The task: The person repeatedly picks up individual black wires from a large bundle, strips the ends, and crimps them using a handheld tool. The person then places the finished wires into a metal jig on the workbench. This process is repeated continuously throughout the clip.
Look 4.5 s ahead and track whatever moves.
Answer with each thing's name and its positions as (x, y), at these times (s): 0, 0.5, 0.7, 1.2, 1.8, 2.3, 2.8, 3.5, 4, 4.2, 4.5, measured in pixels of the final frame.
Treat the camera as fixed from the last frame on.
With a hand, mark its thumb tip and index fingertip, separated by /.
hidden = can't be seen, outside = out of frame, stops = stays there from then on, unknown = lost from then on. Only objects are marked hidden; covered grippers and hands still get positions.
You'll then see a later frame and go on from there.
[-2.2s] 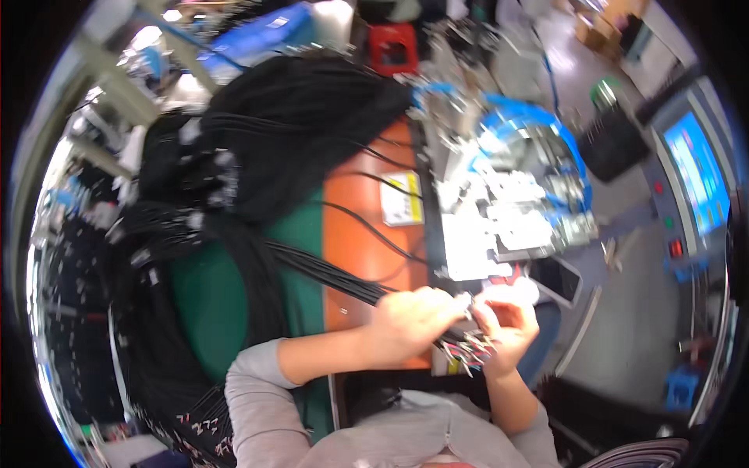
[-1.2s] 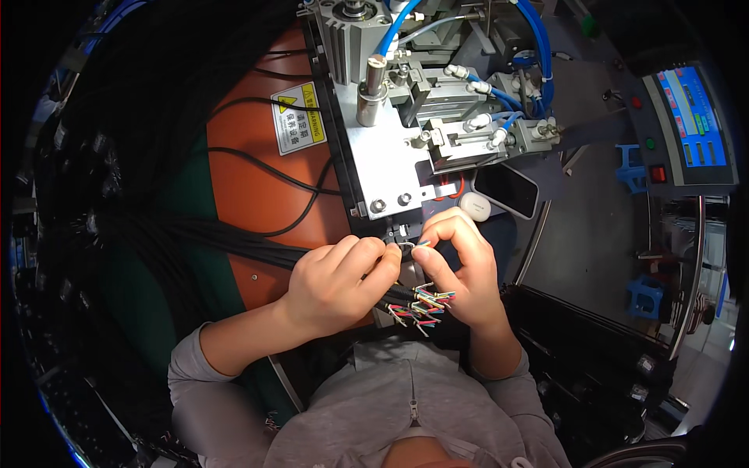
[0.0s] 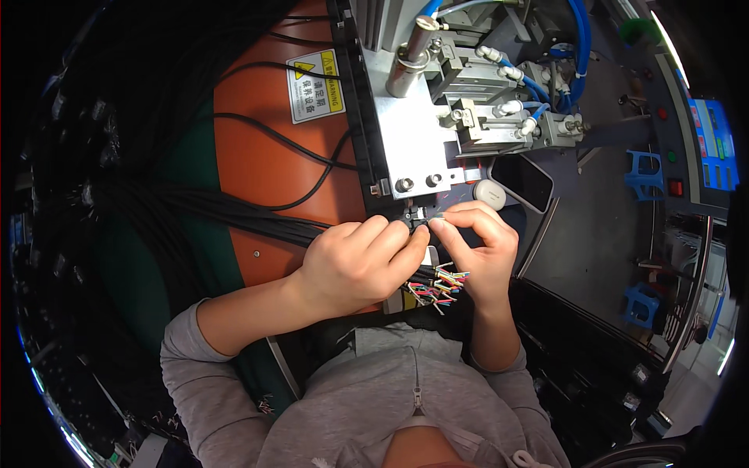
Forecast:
bundle of black cables with colored wire ends: (281, 228) (279, 227) (280, 229) (284, 234) (271, 223) (262, 227) (261, 226) (269, 230) (274, 231) (279, 235) (280, 235)
single black cable: (417, 227) (419, 233) (417, 221) (415, 220) (408, 213) (313, 193) stops
left hand: (399, 246)/(420, 231) (399, 248)/(425, 238) (397, 246)/(422, 227) (393, 244)/(418, 219) (390, 233)/(397, 219) (385, 254)/(404, 226) (404, 260)/(415, 220) (405, 257)/(401, 240) (395, 256)/(417, 234) (393, 256)/(422, 234) (394, 255)/(426, 239)
right hand: (433, 224)/(441, 222) (441, 229)/(438, 228) (438, 219)/(440, 215) (433, 216)/(436, 215) (428, 204)/(433, 207) (422, 262)/(423, 246) (421, 243)/(432, 230) (422, 233)/(427, 223) (437, 243)/(445, 237) (432, 225)/(442, 225) (438, 237)/(442, 239)

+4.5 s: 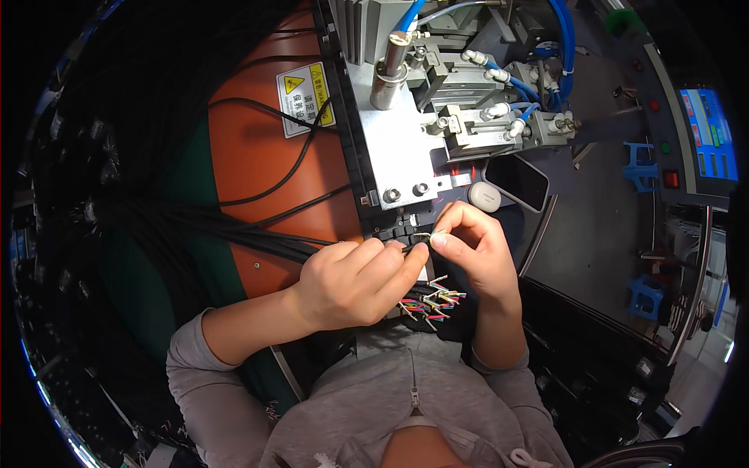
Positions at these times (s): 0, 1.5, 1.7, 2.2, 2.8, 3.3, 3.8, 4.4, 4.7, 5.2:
bundle of black cables with colored wire ends: (279, 245) (273, 238) (276, 245) (270, 234) (257, 234) (270, 240) (280, 242) (274, 236) (275, 242) (264, 234)
single black cable: (412, 243) (406, 220) (403, 220) (310, 198) (310, 198) (310, 198) (310, 198) (310, 198) (310, 198) hidden
single black cable: hidden hidden hidden (424, 246) (405, 247) (417, 240) (412, 227) (409, 220) (403, 220) (330, 204)
left hand: (391, 260)/(420, 244) (385, 238)/(398, 221) (372, 248)/(380, 229) (389, 267)/(423, 248) (391, 257)/(392, 234) (390, 262)/(404, 237) (391, 249)/(414, 228) (390, 241)/(404, 219) (374, 243)/(372, 241) (398, 261)/(413, 232)
right hand: (433, 240)/(437, 242) (424, 213)/(427, 216) (421, 215)/(430, 211) (422, 251)/(427, 243) (400, 249)/(405, 238) (424, 239)/(441, 235) (427, 219)/(432, 218) (422, 218)/(421, 222) (412, 219)/(418, 217) (423, 243)/(431, 233)

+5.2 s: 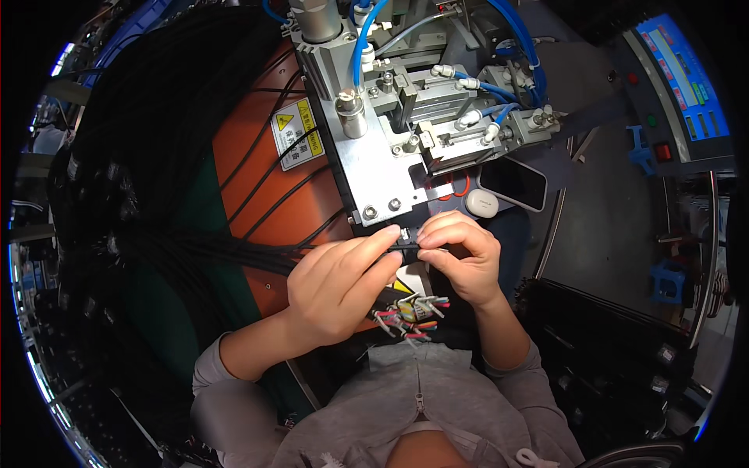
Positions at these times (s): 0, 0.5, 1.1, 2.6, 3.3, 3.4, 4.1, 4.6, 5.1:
single black cable: (404, 247) (400, 256) (400, 251) (393, 237) (307, 191) stops
left hand: (390, 273)/(398, 245) (395, 268)/(387, 256) (388, 262)/(387, 266) (369, 263)/(372, 252) (399, 283)/(397, 252) (401, 289)/(397, 261) (392, 285)/(387, 269) (388, 281)/(387, 257) (401, 285)/(386, 257)
right hand: (416, 255)/(422, 245) (401, 261)/(408, 247) (419, 253)/(431, 248) (412, 230)/(418, 227) (427, 261)/(419, 248) (439, 257)/(422, 252) (416, 262)/(415, 250) (403, 266)/(406, 247) (403, 263)/(406, 252)

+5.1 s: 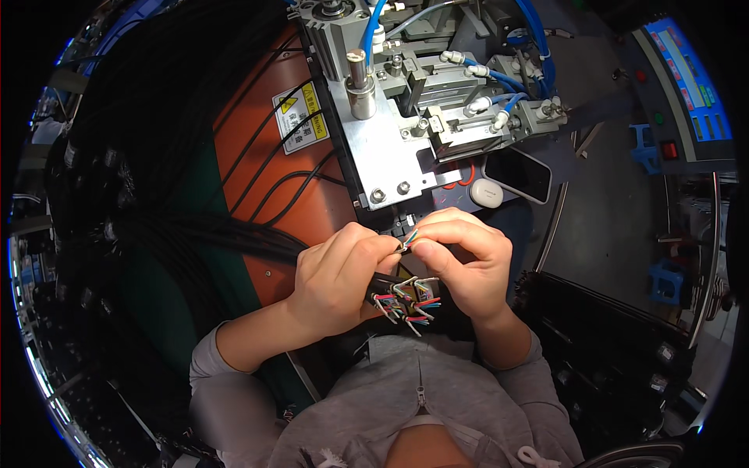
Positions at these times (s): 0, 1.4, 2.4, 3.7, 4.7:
bundle of black cables with colored wire ends: (273, 248) (287, 254) (285, 255) (274, 239) (277, 242)
single black cable: (400, 249) (407, 228) (401, 227) hidden hidden
single black cable: hidden hidden hidden (416, 238) (401, 230)
left hand: (406, 272)/(392, 243) (390, 257)/(405, 228) (382, 252)/(401, 227) (398, 257)/(411, 226) (392, 248)/(396, 232)
right hand: (409, 250)/(413, 238) (424, 219)/(427, 219) (419, 222)/(421, 217) (427, 250)/(432, 238) (415, 235)/(430, 230)

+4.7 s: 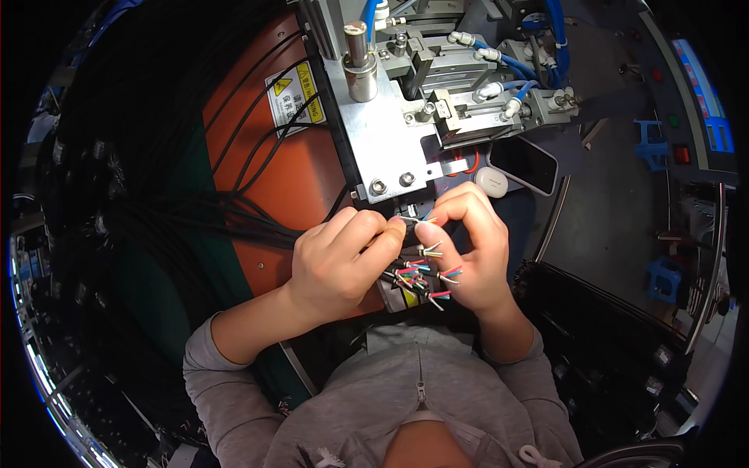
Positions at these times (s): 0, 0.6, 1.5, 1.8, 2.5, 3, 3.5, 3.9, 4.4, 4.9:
bundle of black cables with colored wire ends: (269, 234) (281, 249) (271, 238) (264, 231) (266, 229) (274, 232) (282, 244) (277, 235) (272, 236) (271, 231)
single black cable: (403, 222) (408, 217) (401, 212) (305, 203) (305, 203) (305, 203) (305, 203) (305, 203) hidden hidden
single black cable: hidden hidden hidden (404, 247) (405, 224) (419, 227) (409, 214) (405, 213) (309, 208) (309, 208)
left hand: (392, 241)/(398, 224) (387, 240)/(409, 216) (375, 239)/(385, 222) (385, 241)/(385, 221) (397, 241)/(392, 227) (388, 247)/(410, 223) (388, 238)/(410, 214) (389, 237)/(406, 213) (376, 237)/(381, 213) (392, 250)/(402, 226)
right hand: (418, 227)/(433, 223) (426, 215)/(432, 217) (419, 207)/(424, 199) (419, 262)/(421, 246) (409, 224)/(417, 214) (433, 230)/(438, 227) (426, 213)/(432, 214) (421, 206)/(420, 211) (415, 249)/(409, 237) (410, 244)/(420, 229)

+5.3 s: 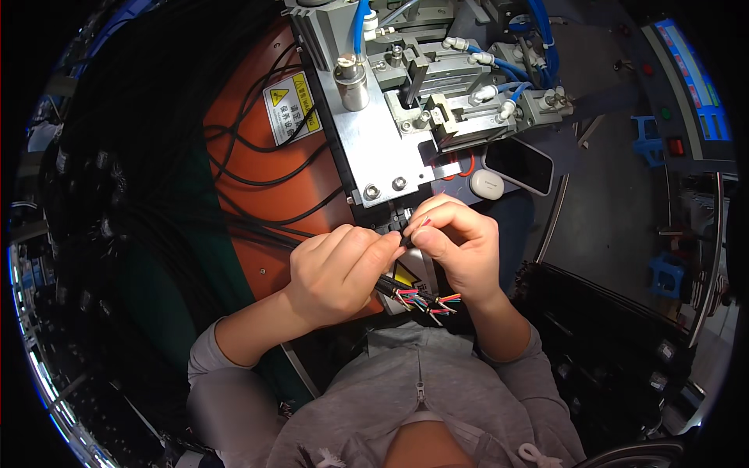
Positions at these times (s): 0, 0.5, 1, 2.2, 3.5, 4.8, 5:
bundle of black cables with colored wire ends: (269, 238) (273, 240) (280, 251) (274, 240) (282, 247) (271, 238) (269, 221)
single black cable: (404, 239) (411, 230) (407, 218) (319, 213) (319, 213) hidden hidden
single black cable: hidden hidden hidden (417, 240) (406, 219) (316, 214) (316, 214)
single black cable: hidden hidden hidden hidden hidden (391, 269) (416, 239)
left hand: (392, 246)/(389, 236) (382, 251)/(402, 227) (383, 242)/(407, 219) (400, 255)/(405, 231) (387, 245)/(410, 220) (386, 252)/(388, 232) (394, 249)/(404, 222)
right hand: (407, 243)/(411, 233) (426, 236)/(432, 230) (422, 218)/(428, 219) (413, 247)/(421, 232) (422, 212)/(427, 211) (403, 274)/(399, 261) (406, 251)/(413, 234)

